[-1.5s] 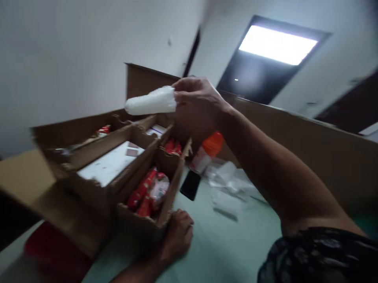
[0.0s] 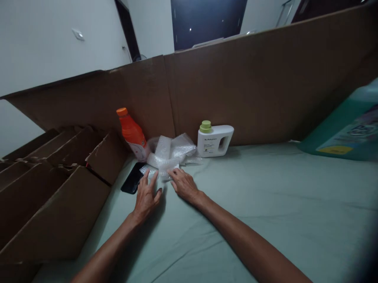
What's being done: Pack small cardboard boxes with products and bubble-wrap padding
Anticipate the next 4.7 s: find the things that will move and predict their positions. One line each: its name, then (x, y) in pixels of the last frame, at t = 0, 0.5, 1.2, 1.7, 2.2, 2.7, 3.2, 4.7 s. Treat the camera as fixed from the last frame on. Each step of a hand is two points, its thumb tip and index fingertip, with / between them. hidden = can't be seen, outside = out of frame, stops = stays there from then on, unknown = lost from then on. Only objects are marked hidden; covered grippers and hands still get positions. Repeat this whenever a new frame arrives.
small cardboard box with red and white packets: (53, 212) (53, 212) (47, 229) outside (160, 233) (229, 222) (229, 162) (223, 171)
clear bubble wrap strip: (167, 172) (169, 168) (168, 171) (168, 171) (168, 171) (168, 171) (168, 171) (196, 267)
left hand: (159, 187)/(156, 170) (165, 184)/(164, 169) (5, 270)/(18, 264) unknown
right hand: (172, 183)/(166, 174) (173, 180)/(168, 175) (153, 190)/(151, 186) outside/(100, 246) (206, 261)/(198, 228) (265, 250)/(261, 235) (245, 188)/(248, 181) (218, 263)/(213, 240)

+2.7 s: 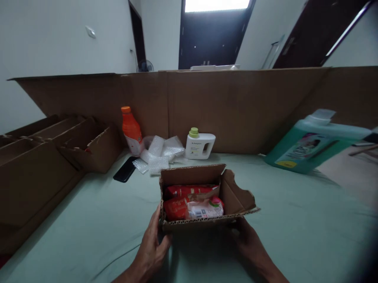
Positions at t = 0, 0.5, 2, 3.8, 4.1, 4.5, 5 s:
small cardboard box with red and white packets: (201, 203) (208, 160) (202, 164) (194, 184) (190, 174) (187, 165) (187, 165)
clear bubble wrap strip: (158, 166) (158, 166) (172, 236) (180, 250) (180, 250) (174, 251) (178, 254)
right hand: (223, 224)/(223, 216) (217, 181)/(221, 178) (188, 229)/(187, 216) (209, 201)/(211, 198) (202, 191)/(206, 189) (193, 232)/(187, 212) (235, 260)/(236, 244)

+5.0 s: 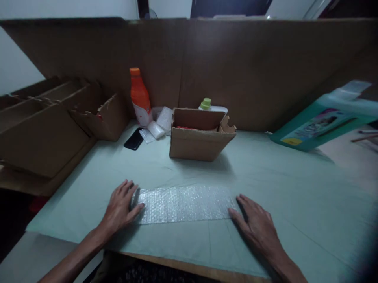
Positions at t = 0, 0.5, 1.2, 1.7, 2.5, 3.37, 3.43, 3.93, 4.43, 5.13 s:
small cardboard box with red and white packets: (200, 136) (200, 136) (200, 136) (200, 136) (200, 136) (200, 136) (200, 136) (201, 137) (195, 190) (192, 188)
clear bubble wrap strip: (185, 204) (156, 212) (162, 194) (164, 198) (167, 199) (176, 222) (185, 220) (240, 201) (223, 175) (166, 187)
left hand: (135, 204)/(138, 190) (133, 253)/(135, 220) (145, 236)/(156, 221) (149, 215)/(157, 208) (155, 219)/(161, 203) (169, 215)/(167, 189) (175, 211)/(175, 184) (184, 139)/(187, 143) (152, 203)/(165, 200) (152, 204)/(164, 202)
right hand: (232, 208)/(233, 199) (186, 171)/(182, 162) (172, 210)/(175, 191) (172, 223)/(167, 214) (172, 221)/(167, 211) (182, 224)/(179, 209) (190, 218)/(186, 214) (249, 203)/(244, 198) (245, 172)/(239, 165) (174, 186)/(170, 185)

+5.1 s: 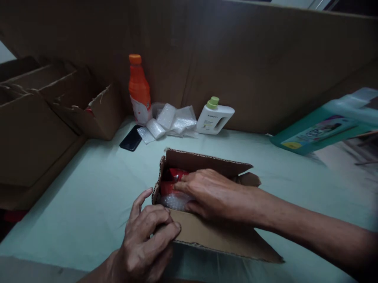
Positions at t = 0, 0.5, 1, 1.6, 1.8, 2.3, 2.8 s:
small cardboard box with red and white packets: (207, 204) (207, 198) (207, 198) (235, 208) (238, 207) (227, 192) (228, 188)
clear bubble wrap strip: (176, 202) (179, 206) (179, 206) (240, 231) (247, 231) (251, 195) (244, 187)
left hand: (163, 230)/(179, 228) (143, 226)/(124, 203) (150, 218)/(139, 192) outside/(213, 281) (192, 260)/(197, 242) outside (191, 196)/(181, 173)

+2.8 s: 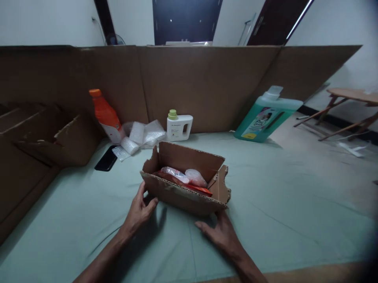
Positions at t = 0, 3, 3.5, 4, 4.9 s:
small cardboard box with red packets: (56, 140) (56, 140) (56, 136) (34, 165) (39, 177)
left hand: (156, 198)/(149, 179) (182, 230)/(183, 217) (63, 136)/(55, 126) (33, 172)/(39, 174) (51, 211)/outside

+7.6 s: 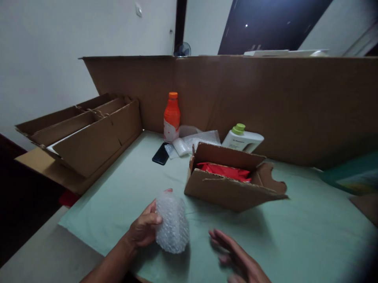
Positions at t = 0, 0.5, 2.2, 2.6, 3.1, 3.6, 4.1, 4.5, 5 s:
small cardboard box with red packets: (230, 179) (230, 179) (227, 180) (225, 173) (225, 173) (225, 174) (223, 167) stops
clear bubble wrap strip: (172, 222) (207, 230) (209, 239) (204, 232) (206, 234) (209, 234) (209, 236) (218, 275) (208, 253)
left hand: (162, 217)/(172, 191) (149, 229)/(161, 217) (191, 187)/(192, 177) (182, 222)/(194, 210) (156, 216)/(156, 201) (186, 192)/(182, 173) (171, 207)/(171, 193) (184, 199)/(191, 189) outside/(199, 271)

